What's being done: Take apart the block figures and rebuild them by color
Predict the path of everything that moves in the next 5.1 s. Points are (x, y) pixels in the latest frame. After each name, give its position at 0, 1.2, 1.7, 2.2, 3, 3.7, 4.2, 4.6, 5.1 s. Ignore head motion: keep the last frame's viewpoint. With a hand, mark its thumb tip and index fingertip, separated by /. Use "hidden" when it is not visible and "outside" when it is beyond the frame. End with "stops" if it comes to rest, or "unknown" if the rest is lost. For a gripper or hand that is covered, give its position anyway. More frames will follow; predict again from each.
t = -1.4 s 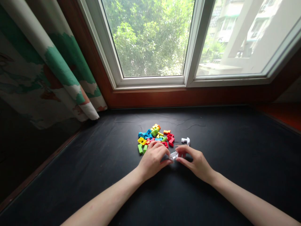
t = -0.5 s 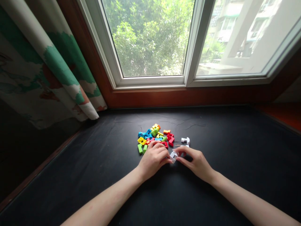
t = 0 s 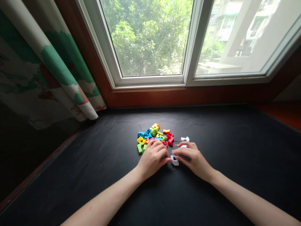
white block with square hole: (174, 161) (169, 155) (170, 159) (170, 161) (181, 158) (186, 155) stops
left hand: (173, 160)/(167, 158) (170, 161)/(171, 148) (174, 165)/(172, 155) (166, 163)/(175, 154) (169, 160)/(171, 156) (170, 159)/(172, 156) unknown
right hand: (176, 157)/(173, 155) (185, 148)/(183, 146) (184, 147)/(184, 146) (183, 153)/(182, 154) (183, 160)/(183, 158) (187, 145)/(185, 136) (187, 147)/(184, 146) (191, 148)/(190, 147) (190, 142)/(187, 139)

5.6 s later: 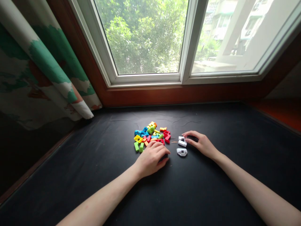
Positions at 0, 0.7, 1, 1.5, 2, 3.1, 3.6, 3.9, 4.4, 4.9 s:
left hand: (168, 158)/(169, 155) (181, 164)/(184, 148) (179, 161)/(183, 149) (181, 160)/(177, 152) (177, 155)/(176, 151) (178, 158)/(181, 154) (178, 158)/(182, 155) (178, 158)/(182, 155) stops
right hand: (186, 139)/(184, 138) (188, 143)/(184, 139) (189, 143)/(185, 140) (186, 147)/(184, 146) (186, 151)/(181, 144) (189, 142)/(187, 140) (187, 145)/(184, 141) (186, 150)/(182, 141) (186, 153)/(182, 143) (187, 153)/(181, 142)

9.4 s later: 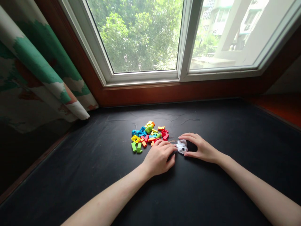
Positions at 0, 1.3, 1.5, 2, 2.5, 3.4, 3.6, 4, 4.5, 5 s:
white block with square hole: (182, 148) (198, 141) (207, 135) (207, 124) (202, 119) stops
left hand: (175, 156)/(179, 152) (166, 159)/(171, 155) (166, 159)/(171, 155) (167, 158)/(172, 155) (166, 158)/(171, 154) (167, 159)/(172, 154) (166, 158)/(172, 155) (166, 158)/(172, 154) (164, 156)/(170, 152) (147, 146)/(150, 136)
right hand: (184, 154)/(179, 140) (199, 146)/(194, 136) (208, 140)/(203, 132) (208, 128)/(204, 123) (203, 123)/(199, 118) (203, 123)/(198, 118) (203, 123)/(197, 117) (204, 123)/(199, 115) (187, 137)/(181, 136) (169, 135)/(164, 132)

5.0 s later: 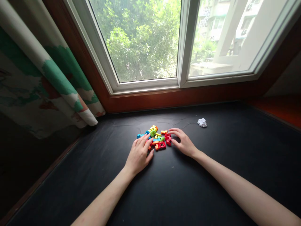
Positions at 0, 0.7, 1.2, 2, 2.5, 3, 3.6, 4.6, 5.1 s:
red block: (169, 141) (173, 143) (182, 136) stops
red block with square hole: (162, 146) (162, 146) (165, 149) (166, 150) (166, 149) (171, 145) (181, 141) hidden hidden
red notched block: (167, 136) (167, 136) (167, 136) (167, 136) (167, 136) (167, 136) (167, 136) (167, 145) (167, 146)
left hand: (152, 149)/(154, 140) (157, 153)/(162, 145) (162, 155)/(166, 150) (166, 153)/(164, 150) (164, 151)/(163, 149) (160, 148)/(163, 147) (161, 151)/(165, 148) (160, 149)/(163, 146) (164, 150)/(162, 147)
right hand: (172, 139)/(167, 135) (172, 143)/(171, 143) (180, 135)/(179, 133) (167, 152)/(168, 149) (169, 150)/(168, 148) (173, 146)/(173, 145) (182, 141)/(184, 140) (170, 145)/(168, 143) (170, 146)/(169, 145)

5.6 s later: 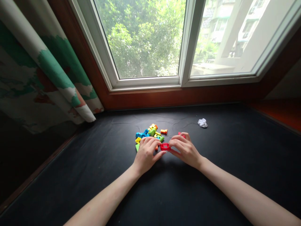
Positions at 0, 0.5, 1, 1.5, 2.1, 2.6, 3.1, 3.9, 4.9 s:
red notched block: (165, 147) (165, 148) (165, 149) (185, 130) (186, 133) stops
red T-shaped block: hidden hidden hidden hidden hidden (150, 141) (150, 141) (154, 140) (171, 143)
left hand: (164, 150)/(162, 147) (162, 148)/(162, 148) (164, 149)/(161, 150) (163, 148)/(163, 149) (157, 145)/(158, 137) (141, 139)/(144, 135) (150, 145)/(149, 142) (154, 143)/(154, 142) (169, 145)/(169, 145)
right hand: (169, 148)/(169, 148) (168, 152)/(169, 148) (169, 151)/(167, 147) (187, 133)/(187, 131) (188, 132)/(188, 131) (189, 132)/(186, 132) (189, 133)/(186, 132) (182, 140)/(177, 139) (176, 146)/(174, 147)

